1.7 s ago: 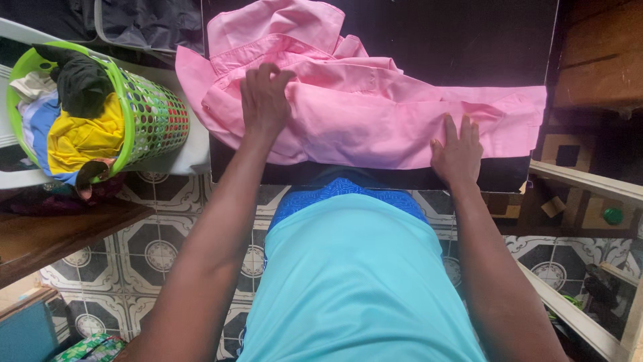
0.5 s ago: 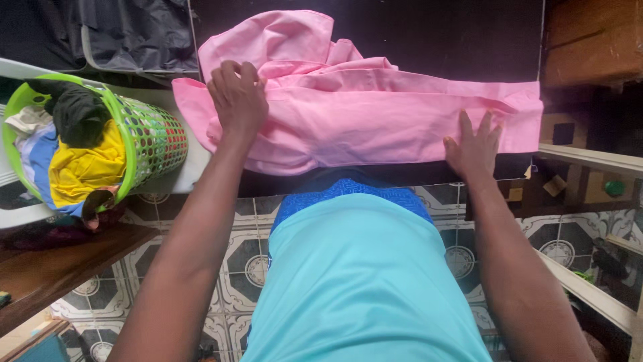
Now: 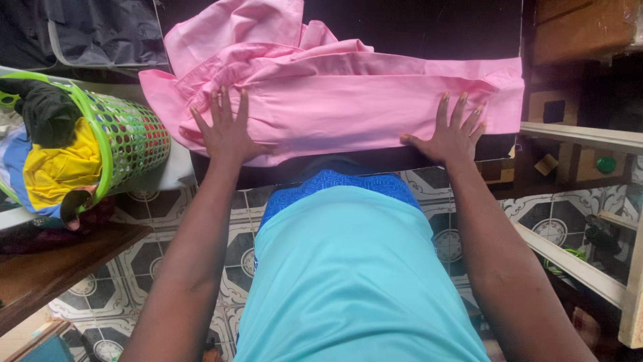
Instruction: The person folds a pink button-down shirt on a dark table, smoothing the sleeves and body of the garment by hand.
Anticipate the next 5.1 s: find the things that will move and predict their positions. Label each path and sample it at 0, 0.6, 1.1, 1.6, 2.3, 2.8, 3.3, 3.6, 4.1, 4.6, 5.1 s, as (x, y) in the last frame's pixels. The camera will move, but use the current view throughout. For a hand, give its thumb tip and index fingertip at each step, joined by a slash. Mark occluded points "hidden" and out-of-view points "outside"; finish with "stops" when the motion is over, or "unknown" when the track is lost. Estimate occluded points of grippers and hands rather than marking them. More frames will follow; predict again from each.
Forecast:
pink button-down shirt: (316, 96) (312, 97) (316, 98) (308, 95) (299, 102) (288, 128) (296, 151) (306, 156) (289, 115) (305, 111) (286, 120)
left hand: (279, 152)/(245, 87) (302, 177)/(303, 138) (328, 160)/(322, 152) (351, 156)/(337, 118) (263, 138)/(284, 105) (199, 105)/(237, 85) (314, 98)/(332, 81) (311, 15)/outside outside outside (309, 42)/(316, 31)
right hand: (401, 138)/(442, 95) (483, 131)/(484, 135) (498, 132)/(512, 141) (409, 123)/(414, 115) (332, 179)/(339, 92) (336, 177)/(335, 148) (374, 113)/(371, 75) outside outside outside (396, 23)/outside

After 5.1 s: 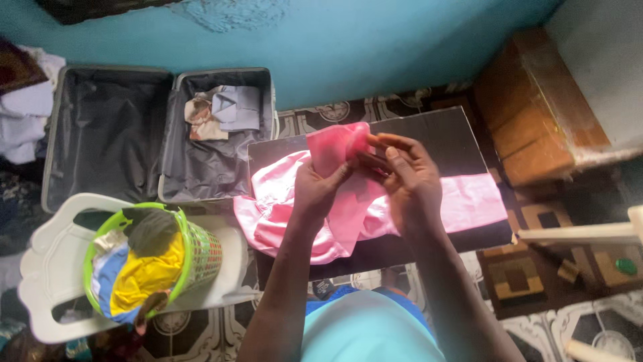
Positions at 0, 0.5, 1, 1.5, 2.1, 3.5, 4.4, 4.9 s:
pink button-down shirt: (342, 201) (341, 201) (361, 192) (380, 185) (370, 189) (348, 165) (353, 170) (358, 170)
left hand: (352, 164)/(353, 159) (356, 174)/(360, 166) (351, 149)/(372, 161) (358, 136)/(387, 138) (353, 144)/(364, 140) (357, 127)/(363, 130) (363, 129)/(362, 131) (367, 135)/(363, 139)
right hand: (393, 150)/(384, 136) (381, 154)/(382, 143) (395, 141)/(393, 136) (416, 131)/(436, 115) (411, 126)/(407, 119) (366, 137)/(370, 131) (376, 131)/(369, 134) (375, 134)/(369, 137)

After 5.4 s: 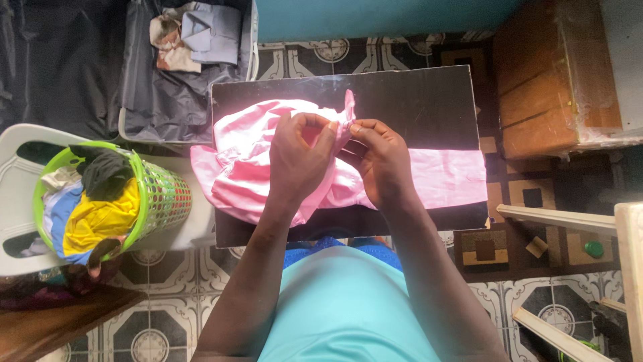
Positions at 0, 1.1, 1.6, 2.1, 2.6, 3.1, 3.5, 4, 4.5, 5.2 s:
left hand: (333, 127)/(325, 128) (335, 126)/(328, 129) (337, 128)/(336, 130) (339, 131)/(340, 136) (337, 129)/(339, 128) (326, 126)/(323, 124) (327, 129)/(333, 129) (329, 130)/(332, 130) (332, 137)/(312, 103) (341, 162)/(303, 89)
right hand: (358, 127)/(351, 125) (349, 132)/(342, 129) (345, 135)/(345, 130) (342, 142)/(345, 135) (350, 133)/(351, 131) (362, 135)/(363, 132) (338, 139)/(342, 133) (343, 140)/(341, 134) (347, 142)/(347, 139) (347, 131)/(362, 121)

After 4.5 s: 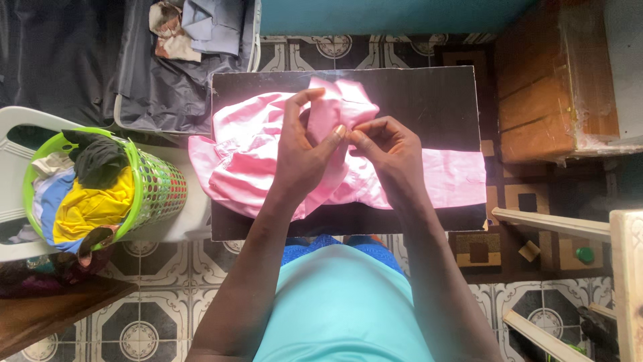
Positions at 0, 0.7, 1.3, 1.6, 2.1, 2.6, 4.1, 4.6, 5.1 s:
pink button-down shirt: (316, 156) (325, 155) (324, 158) (325, 161) (325, 160) (323, 156) (321, 150) (319, 141) (311, 146)
left hand: (341, 129)/(322, 94) (349, 155)/(316, 76) (339, 128)/(342, 117) (351, 129)/(349, 119) (350, 126)/(341, 119) (344, 125)/(335, 123) (332, 121)/(328, 123) (329, 127)/(326, 129) (325, 151)/(321, 157)
right hand: (355, 135)/(356, 132) (357, 124)/(372, 114) (362, 129)/(363, 125) (363, 129)/(363, 124) (364, 127)/(360, 119) (370, 123)/(370, 121) (349, 127)/(348, 133) (358, 134)/(353, 139) (342, 151)/(340, 157)

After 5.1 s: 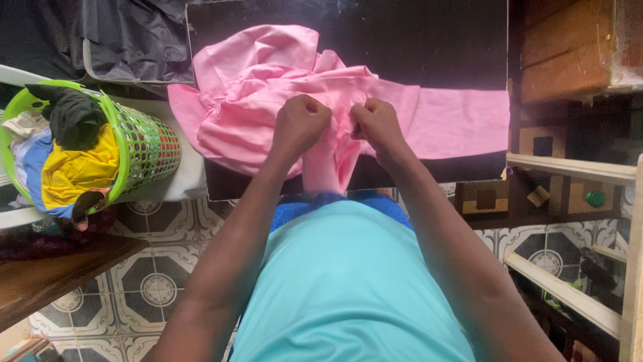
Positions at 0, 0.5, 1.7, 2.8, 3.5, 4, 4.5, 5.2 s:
left hand: (328, 111)/(323, 118) (327, 117)/(325, 120) (326, 119)/(325, 118) (325, 115)/(332, 126) (323, 131)/(331, 125) (320, 124)/(328, 120) (330, 116)/(332, 126) (319, 114)/(326, 119)
right hand: (348, 111)/(346, 118) (340, 124)/(338, 121) (334, 124)/(339, 109) (332, 128)/(334, 121) (339, 126)/(339, 119) (330, 128)/(331, 119) (334, 127)/(335, 120) (328, 125)/(328, 118)

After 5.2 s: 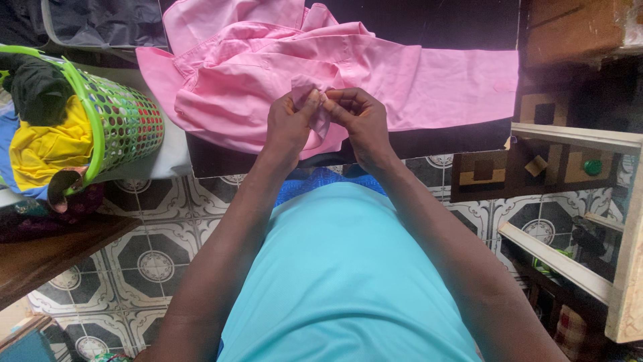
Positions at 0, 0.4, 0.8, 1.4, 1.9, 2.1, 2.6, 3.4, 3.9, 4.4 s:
left hand: (317, 92)/(325, 97) (324, 96)/(331, 101) (315, 88)/(316, 100) (325, 93)/(326, 90) (320, 91)/(321, 82) (323, 98)/(301, 65) (317, 86)/(331, 89) (339, 96)/(336, 89) (330, 99)/(323, 81) (330, 101)/(322, 88)
right hand: (328, 104)/(327, 96) (341, 98)/(337, 98) (334, 100)/(333, 99) (347, 94)/(343, 96) (351, 90)/(348, 83) (357, 83)/(357, 73) (328, 103)/(339, 80) (346, 89)/(344, 87) (345, 92)/(340, 88) (339, 95)/(339, 87)

